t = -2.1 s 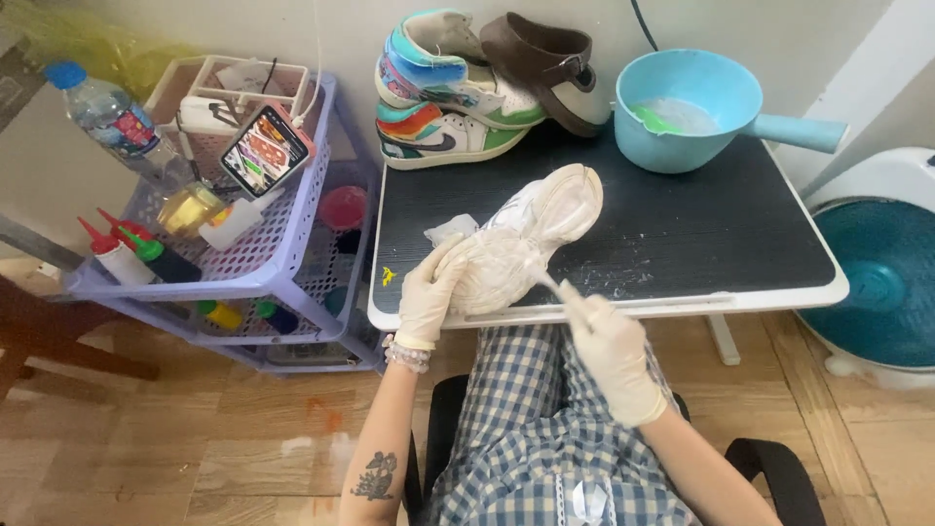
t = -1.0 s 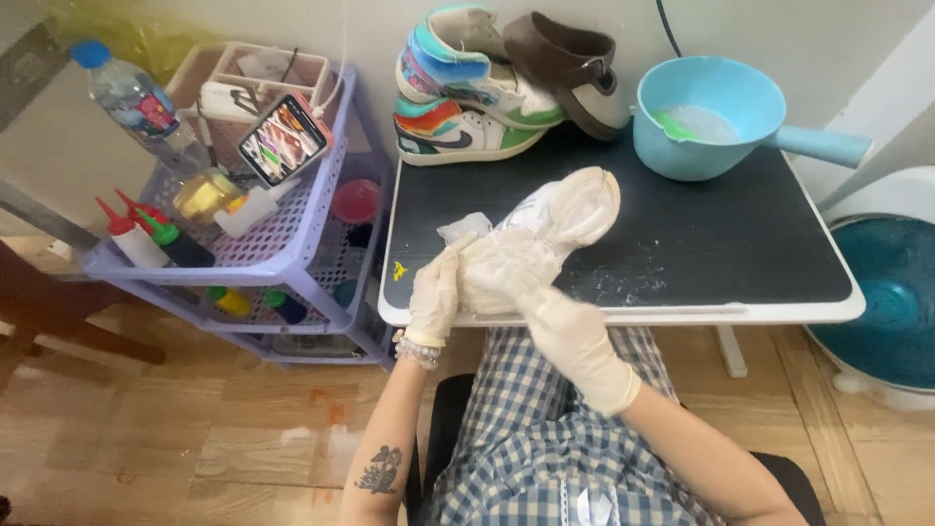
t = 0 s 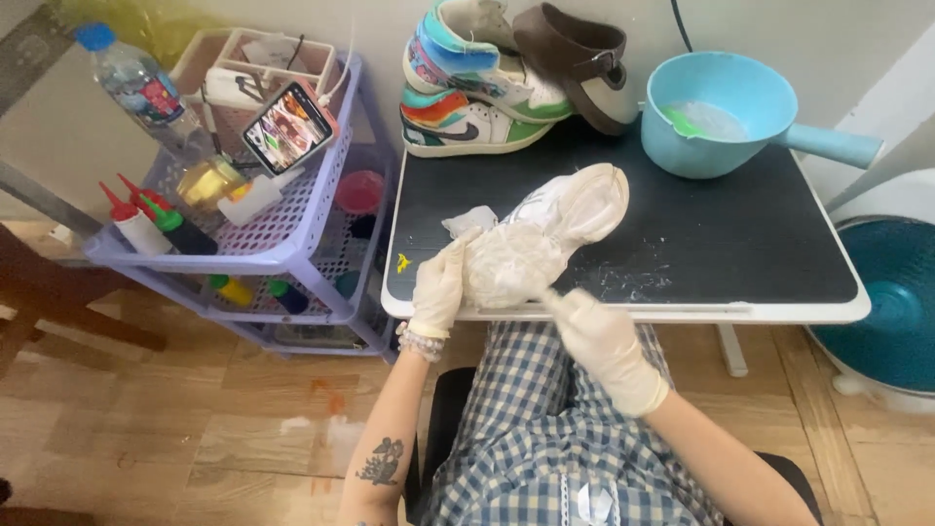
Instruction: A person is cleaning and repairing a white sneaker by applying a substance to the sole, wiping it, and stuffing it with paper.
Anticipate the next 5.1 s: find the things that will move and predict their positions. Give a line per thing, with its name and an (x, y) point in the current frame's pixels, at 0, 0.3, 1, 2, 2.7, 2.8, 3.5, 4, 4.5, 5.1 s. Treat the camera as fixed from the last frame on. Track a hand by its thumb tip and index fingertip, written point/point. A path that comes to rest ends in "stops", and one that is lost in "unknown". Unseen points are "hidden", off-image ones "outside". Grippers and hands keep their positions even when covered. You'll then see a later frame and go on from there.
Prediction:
white toothbrush: (548, 298) (542, 304) (581, 270) (602, 241) (627, 211) (622, 219) (629, 180) (620, 176) (610, 164) (600, 202)
left hand: (456, 241)/(477, 229) (458, 240)/(477, 228) (459, 240)/(476, 227) (460, 236)/(476, 220) (470, 235)/(476, 219) (475, 234)/(477, 220) (493, 247)/(481, 223) (495, 256)/(479, 224) stops
right hand: (557, 307)/(550, 305) (555, 316)/(549, 311) (586, 288)/(585, 280) (604, 262)/(616, 265) (629, 230)/(627, 216) (625, 240)/(627, 227) (633, 200)/(631, 178) (618, 189)/(627, 205) (611, 175)/(616, 187) (596, 215)/(604, 236)

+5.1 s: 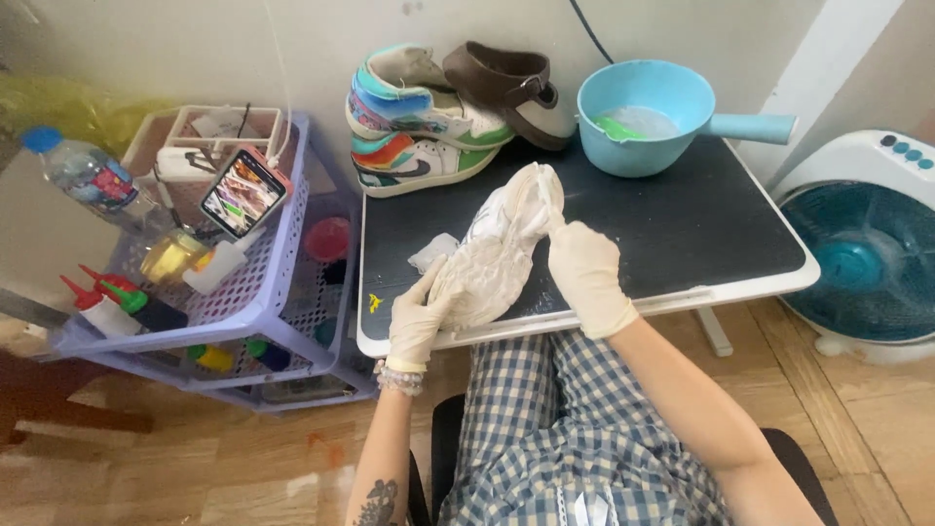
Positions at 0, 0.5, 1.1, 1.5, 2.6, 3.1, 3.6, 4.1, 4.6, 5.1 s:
white toothbrush: (555, 216) (537, 229) (551, 182) (561, 204) (553, 252) (572, 211) (565, 196) (564, 193) (564, 204) (540, 244)
right hand: (553, 230)/(565, 248) (535, 237)/(541, 244) (556, 197)/(571, 198) (549, 214)/(567, 218) (555, 271)/(566, 275) (570, 232)/(578, 231) (569, 216)/(568, 198) (569, 210)/(568, 200) (572, 219)/(576, 221) (541, 266)/(550, 262)

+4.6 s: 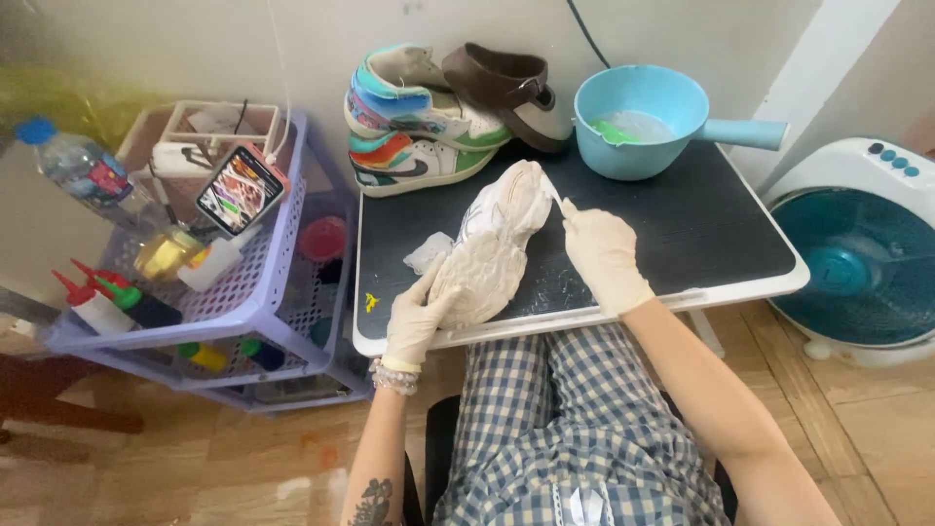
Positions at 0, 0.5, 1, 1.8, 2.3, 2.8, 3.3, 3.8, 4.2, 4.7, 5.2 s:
white sneaker: (492, 243) (492, 242) (491, 242) (491, 241) (491, 241) (493, 240) (492, 241) (491, 242) (494, 241) (515, 245) (575, 254)
white toothbrush: (561, 205) (538, 244) (527, 251) (545, 188) (546, 208) (503, 304) (511, 310) (499, 316) (476, 333) (592, 306) (586, 321)
left hand: (465, 285)/(443, 252) (465, 288)/(442, 253) (463, 286)/(443, 252) (465, 288)/(444, 254) (464, 289)/(443, 255) (471, 296)/(445, 252) (478, 316)/(448, 252) (411, 271)/(443, 258) (420, 273)/(450, 278) (504, 322)/(480, 259) (514, 334)/(514, 276)
right hand: (568, 220)/(573, 222) (538, 265)/(547, 262) (523, 261)/(526, 255) (540, 212)/(552, 213) (533, 215)/(549, 227) (505, 322)/(507, 317) (523, 326)/(510, 313) (503, 325)/(494, 319) (500, 345)/(484, 329) (595, 330)/(597, 306) (596, 352)/(597, 329)

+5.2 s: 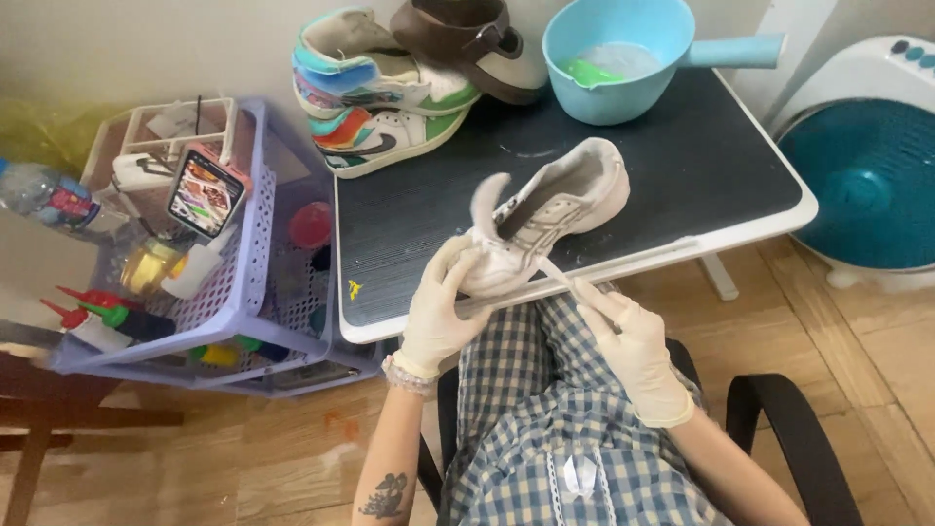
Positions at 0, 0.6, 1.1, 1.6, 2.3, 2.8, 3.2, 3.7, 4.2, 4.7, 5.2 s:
white sneaker: (545, 216) (536, 209) (537, 209) (534, 203) (533, 204) (532, 205) (530, 206) (534, 205) (557, 193) (562, 214) (564, 220)
white toothbrush: (567, 283) (546, 276) (553, 266) (524, 248) (517, 278) (548, 214) (530, 258) (541, 274) (559, 267) (637, 235) (595, 257)
left hand: (492, 306)/(482, 247) (512, 288)/(472, 226) (512, 287)/(471, 227) (513, 285)/(468, 231) (513, 284)/(472, 234) (515, 283)/(474, 237) (516, 285)/(473, 239) (518, 282)/(474, 237) (551, 279)/(496, 204) (536, 289)/(495, 226) (541, 295)/(498, 227)
right hand: (580, 314)/(579, 291) (552, 290)/(549, 286) (556, 282)/(558, 278) (548, 270)/(523, 243) (543, 293)/(525, 274) (559, 236)/(533, 206) (544, 276)/(521, 249) (560, 290)/(547, 278) (570, 290)/(569, 277) (641, 260)/(643, 241) (596, 273)/(596, 262)

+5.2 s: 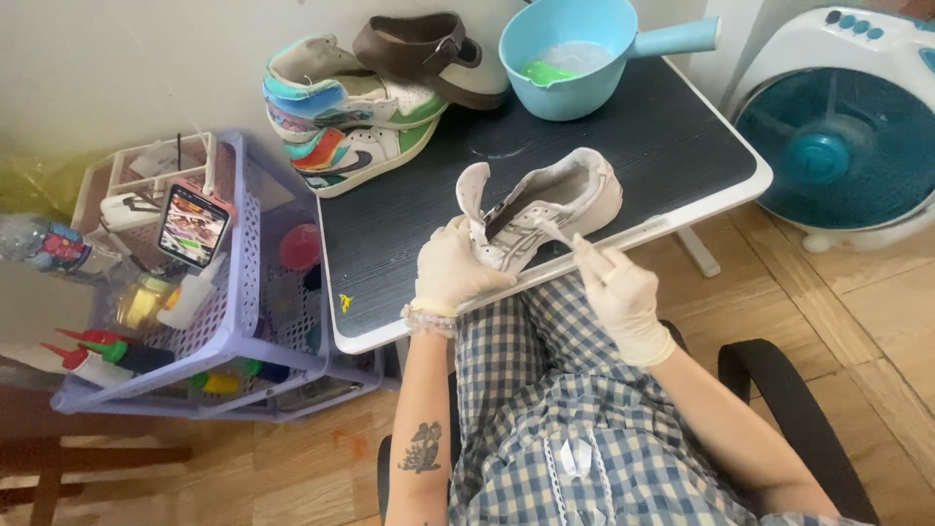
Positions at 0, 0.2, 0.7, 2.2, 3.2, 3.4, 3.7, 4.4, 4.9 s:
white sneaker: (538, 212) (537, 212) (535, 209) (527, 200) (533, 214) (527, 217) (523, 222) (517, 215) (515, 218)
white toothbrush: (571, 244) (572, 238) (541, 253) (612, 227) (657, 197) (658, 160) (644, 165) (654, 172) (654, 172)
left hand: (523, 285)/(477, 226) (520, 285)/(477, 224) (522, 284)/(477, 224) (492, 250)/(473, 222) (505, 269)/(471, 225) (498, 283)/(464, 235) (500, 286)/(460, 246) (503, 273)/(462, 253) (509, 285)/(460, 250)
right hand: (574, 258)/(572, 249) (576, 252)/(573, 240) (551, 269)/(547, 258) (597, 245)/(598, 232) (663, 223)/(663, 195) (670, 179)/(665, 157) (645, 184)/(654, 149) (620, 250)/(637, 215) (616, 250)/(631, 217)

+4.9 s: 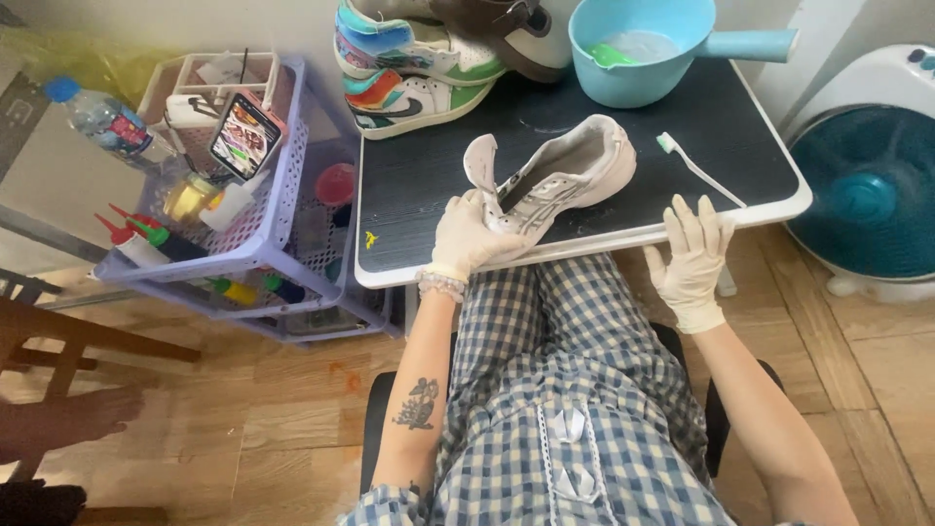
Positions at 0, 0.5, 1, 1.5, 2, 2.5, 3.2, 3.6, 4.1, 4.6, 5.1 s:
white toothbrush: (698, 171) (698, 171) (698, 171) (655, 198) (589, 223) (688, 24) (666, 9) (671, 36) (578, 207) (579, 210) (603, 208)
left hand: (531, 250)/(491, 209) (527, 242)/(498, 175) (492, 208)/(494, 170) (494, 211)/(499, 162) (498, 209)/(502, 157) (496, 198)/(500, 154) (499, 203)/(496, 150) (501, 199)/(494, 152) (497, 211)/(500, 151) (498, 207)/(500, 150) (502, 203)/(505, 147)
right hand: (642, 242)/(665, 210) (640, 243)/(665, 211) (714, 180)/(750, 156) (671, 220)/(674, 216) (598, 239)/(615, 237) (707, 28)/(707, 23) (687, 13)/(669, 37) (697, 37)/(689, 37) (592, 215)/(596, 214) (598, 224)/(611, 228) (630, 221)/(640, 225)

